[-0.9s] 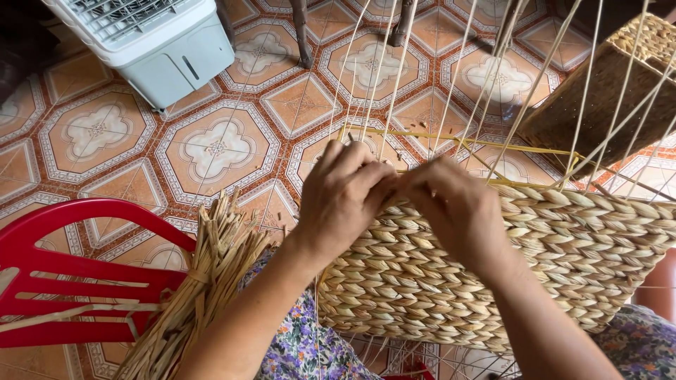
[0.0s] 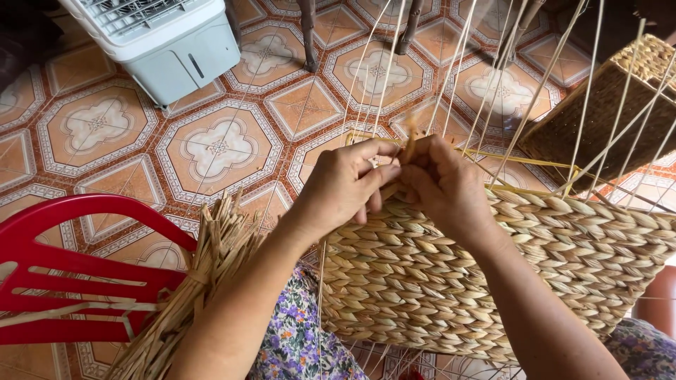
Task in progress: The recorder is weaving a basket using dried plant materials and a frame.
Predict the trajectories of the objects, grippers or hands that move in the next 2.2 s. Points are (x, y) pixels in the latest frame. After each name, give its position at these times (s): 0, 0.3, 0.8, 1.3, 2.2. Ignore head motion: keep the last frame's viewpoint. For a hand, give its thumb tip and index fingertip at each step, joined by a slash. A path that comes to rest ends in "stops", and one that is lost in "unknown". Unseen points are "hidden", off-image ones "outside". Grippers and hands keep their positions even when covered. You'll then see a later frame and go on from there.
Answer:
dried plant weaving strand: (408, 151) (345, 173) (335, 171) (322, 168) (300, 175)
left hand: (392, 170)/(396, 154) (377, 184)/(373, 169) (374, 203)/(359, 174) (340, 211)/(325, 186) (296, 158)/(310, 103)
right hand: (406, 169)/(408, 161) (391, 170)/(389, 164) (403, 165)/(405, 149) (376, 172)/(378, 163) (369, 168)/(369, 164)

